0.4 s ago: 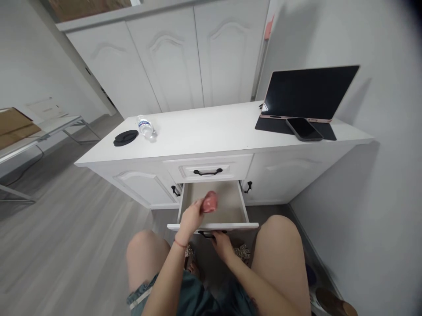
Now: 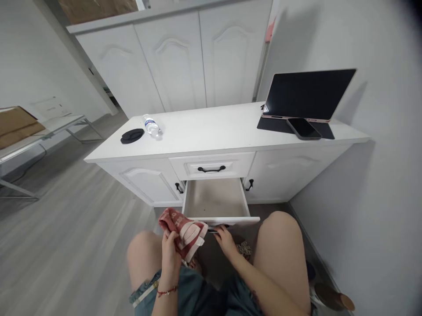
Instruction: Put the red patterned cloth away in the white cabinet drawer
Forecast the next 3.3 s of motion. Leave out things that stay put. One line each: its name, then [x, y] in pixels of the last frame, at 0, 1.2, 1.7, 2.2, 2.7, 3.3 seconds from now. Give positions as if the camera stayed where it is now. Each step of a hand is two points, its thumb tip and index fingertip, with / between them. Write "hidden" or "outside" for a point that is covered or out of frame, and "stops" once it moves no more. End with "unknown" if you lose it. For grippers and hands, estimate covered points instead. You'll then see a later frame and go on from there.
red patterned cloth: [185, 233] [217, 195] [236, 202] [219, 201] [195, 207] [211, 214]
white drawer with black handle: [215, 218] hidden hidden hidden [216, 200] [213, 199]
left hand: [178, 233]/[174, 229] [224, 213]/[226, 198] [238, 218]/[247, 210] [219, 216]/[225, 205] [197, 220]/[201, 207] [212, 211]/[213, 211]

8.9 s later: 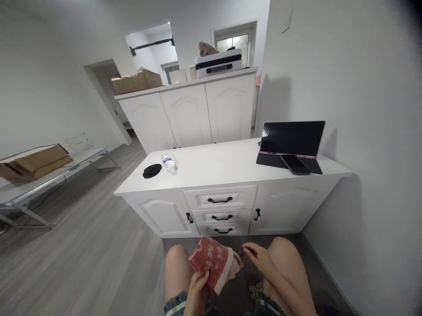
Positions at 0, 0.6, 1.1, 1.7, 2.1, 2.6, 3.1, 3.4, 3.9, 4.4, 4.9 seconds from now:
red patterned cloth: [214, 262] hidden hidden [196, 279] [182, 253] [195, 198] [215, 217] [217, 216] [226, 218] [240, 211] [231, 198]
white drawer with black handle: [220, 198] [219, 199] [222, 202] [224, 219] [226, 232] [227, 237] stops
right hand: [248, 251]/[244, 251] [223, 205]/[221, 198] [221, 213]/[221, 208] [224, 235]/[223, 229] [226, 250]/[224, 246] [228, 256]/[225, 252] [227, 256]/[225, 253] [234, 259]/[228, 251] [245, 240]/[240, 230] stops

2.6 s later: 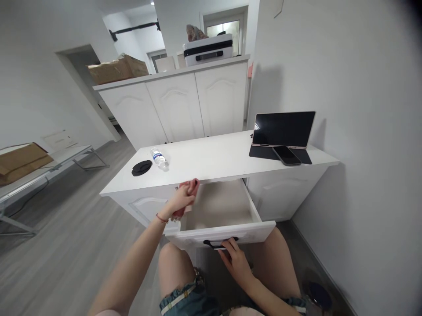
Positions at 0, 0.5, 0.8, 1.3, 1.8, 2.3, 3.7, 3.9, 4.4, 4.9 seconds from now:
red patterned cloth: [187, 195] [208, 212] [210, 211] [219, 212] [233, 205] [224, 192] [200, 215] [201, 217] [208, 215] [233, 211]
left hand: [195, 197]/[195, 196] [211, 224]/[216, 210] [211, 229]/[224, 213] [213, 230]/[224, 216] [233, 222]/[241, 205] [230, 207]/[229, 190] [199, 227]/[206, 213] [200, 228]/[206, 218] [207, 226]/[217, 224] [229, 221]/[239, 222]
right hand: [222, 250]/[219, 246] [221, 250]/[219, 247] [228, 252]/[222, 246] [238, 233]/[233, 224] stops

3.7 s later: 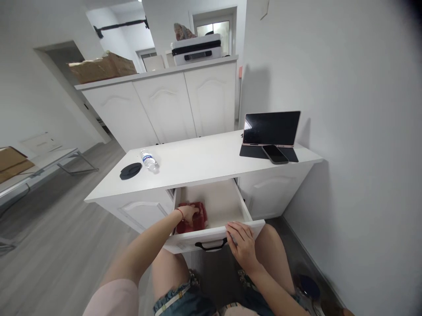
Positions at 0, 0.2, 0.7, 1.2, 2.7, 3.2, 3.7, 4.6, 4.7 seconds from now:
red patterned cloth: [193, 217] [193, 219] [201, 217] [225, 211] hidden hidden [194, 201] [188, 224] [183, 223]
left hand: [191, 230]/[198, 215] [192, 230]/[198, 220] [199, 228]/[209, 225] [221, 222]/[232, 222] unknown

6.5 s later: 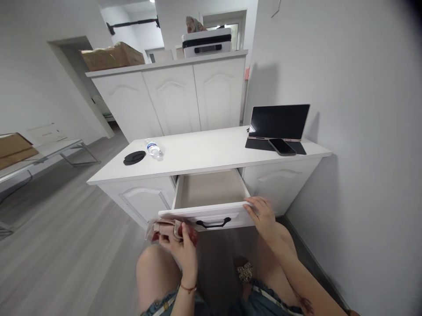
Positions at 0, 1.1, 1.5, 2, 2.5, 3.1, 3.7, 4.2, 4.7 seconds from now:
red patterned cloth: hidden [237, 215] [249, 217] [241, 228] [212, 233] [187, 231] [184, 224] [187, 229] [196, 230]
white drawer with black handle: [213, 213] [213, 213] [213, 213] [213, 213] [213, 213] [213, 213] [213, 213] [212, 209] [211, 204]
right hand: [246, 205]/[244, 200] [267, 197]/[257, 198] [271, 195]/[259, 195] [266, 196]/[258, 196] [260, 200]/[256, 199] [256, 201]/[253, 202] [248, 205]/[247, 201] [224, 227]/[218, 220] [217, 214]/[215, 214]

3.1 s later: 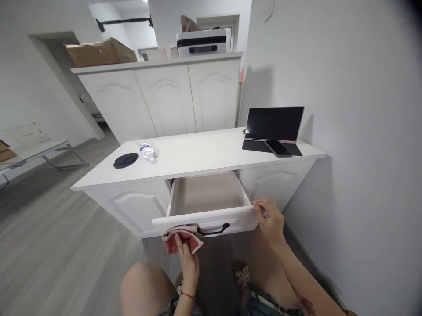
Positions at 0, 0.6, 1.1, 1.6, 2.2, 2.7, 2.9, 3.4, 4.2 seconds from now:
red patterned cloth: [183, 239] [180, 232] [184, 237] [192, 236] [200, 255] [202, 258] [202, 259] [203, 264] [196, 250]
white drawer with black handle: [211, 218] [211, 218] [211, 215] [209, 209] [207, 194] [205, 187] stops
left hand: [190, 248]/[189, 235] [188, 242]/[191, 231] [187, 249]/[192, 236] [196, 249]/[197, 236] [204, 257]/[206, 252] [204, 260]/[205, 249] [205, 261]/[207, 255] [207, 264]/[210, 259] [206, 259]/[205, 255]
right hand: [256, 205]/[252, 206] [248, 209]/[247, 206] [223, 233]/[216, 227] [216, 220]/[213, 220] [212, 201]/[211, 201] [210, 189]/[210, 190] [211, 189]/[209, 189] [222, 245]/[214, 232] [215, 214]/[210, 205]

